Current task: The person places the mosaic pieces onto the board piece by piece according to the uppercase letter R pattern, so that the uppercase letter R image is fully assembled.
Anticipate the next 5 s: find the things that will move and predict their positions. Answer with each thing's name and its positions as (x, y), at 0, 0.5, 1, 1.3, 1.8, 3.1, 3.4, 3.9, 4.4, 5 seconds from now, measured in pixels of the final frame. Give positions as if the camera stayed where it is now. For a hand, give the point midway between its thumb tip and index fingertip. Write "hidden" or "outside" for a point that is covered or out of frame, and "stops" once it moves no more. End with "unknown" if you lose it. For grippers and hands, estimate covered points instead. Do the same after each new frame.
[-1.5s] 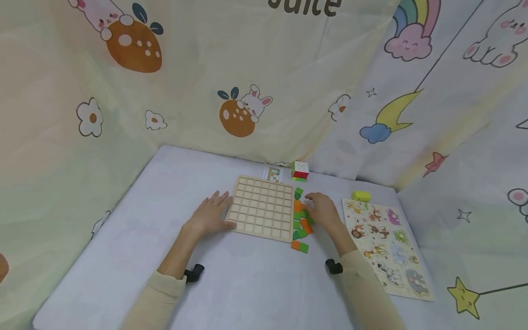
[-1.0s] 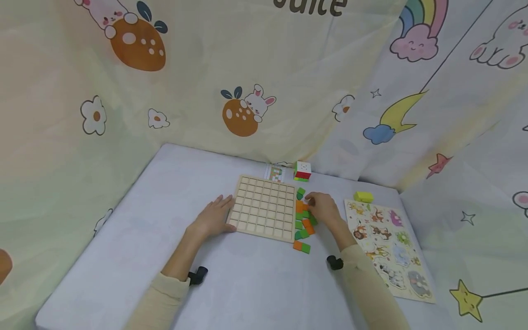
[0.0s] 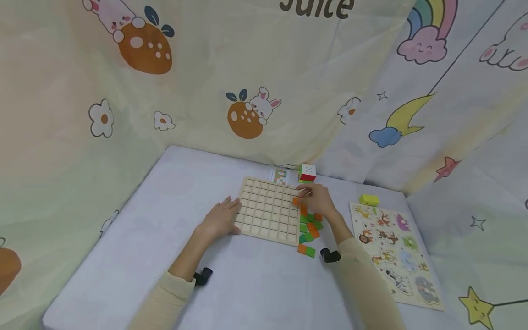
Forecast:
orange square tile: (296, 202) (282, 194) (274, 191) (267, 189) stops
light green square tile: (306, 193) (306, 193) (306, 193) (306, 193) (306, 193) (306, 193) (306, 193) (307, 193) (297, 188) (278, 191)
right hand: (299, 195) (286, 188) (277, 185) (270, 184) (265, 187) (306, 190) (311, 191) (310, 191) (300, 185) (281, 186)

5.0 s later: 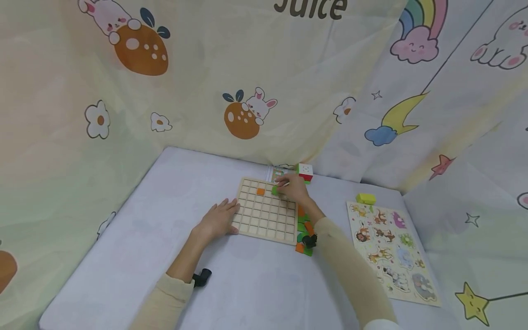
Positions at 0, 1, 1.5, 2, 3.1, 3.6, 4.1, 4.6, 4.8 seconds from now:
orange square tile: (301, 208) (301, 208) (301, 208) (301, 208) (301, 208) (302, 206) (293, 197) (281, 194) (278, 194)
right hand: (278, 186) (273, 190) (285, 187) (295, 189) (305, 204) (306, 201) (296, 193) (284, 190) (282, 190)

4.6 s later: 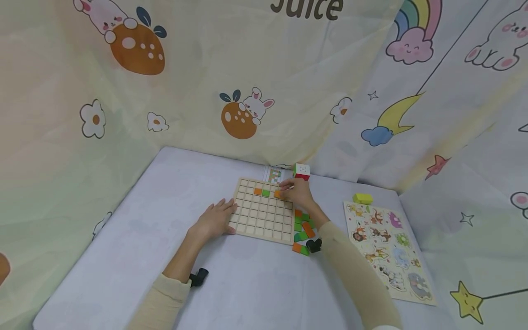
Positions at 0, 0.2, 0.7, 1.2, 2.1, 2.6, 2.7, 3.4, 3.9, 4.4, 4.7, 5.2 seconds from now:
dark green rounded tile: hidden hidden hidden hidden (300, 199) (301, 197) (300, 196) (283, 193) stops
right hand: (281, 190) (279, 190) (278, 191) (289, 190) (300, 197) (303, 191) (301, 190) (288, 189) (283, 190) (281, 193) (283, 193) (292, 193)

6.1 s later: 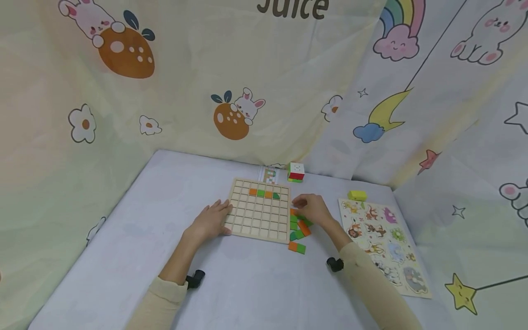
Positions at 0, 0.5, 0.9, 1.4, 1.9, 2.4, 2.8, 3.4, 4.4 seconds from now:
light green square tile: (294, 219) (294, 219) (294, 219) (293, 216) (277, 206) (262, 199) (254, 198) stops
right hand: (295, 208) (293, 217) (292, 218) (292, 214) (278, 199) (264, 193) (256, 192) (253, 196) (275, 191)

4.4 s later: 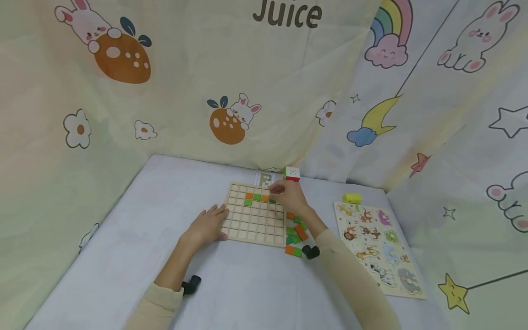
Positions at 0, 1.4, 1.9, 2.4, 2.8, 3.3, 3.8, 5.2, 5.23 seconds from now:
orange square tile: hidden hidden (306, 218) (306, 217) (302, 212) (282, 203) (262, 203) (246, 210) (246, 210)
right hand: (271, 194) (299, 216) (302, 218) (306, 216) (303, 211) (284, 201) (264, 199) (259, 202) (260, 201)

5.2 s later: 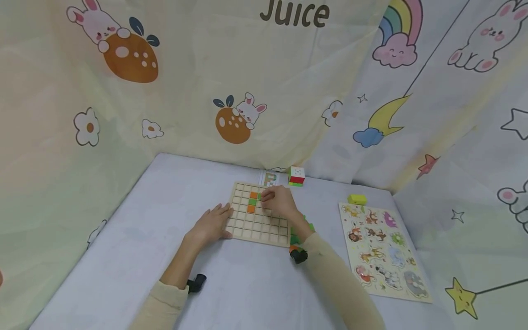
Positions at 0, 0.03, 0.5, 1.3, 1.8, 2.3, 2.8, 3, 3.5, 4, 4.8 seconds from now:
light green square tile: (302, 218) (302, 218) (302, 218) (302, 218) (302, 216) (288, 210) (274, 207) (269, 207) (260, 210) stops
right hand: (263, 201) (264, 201) (283, 201) (302, 217) (303, 213) (290, 205) (276, 202) (271, 203) (263, 205) (261, 207) (274, 204)

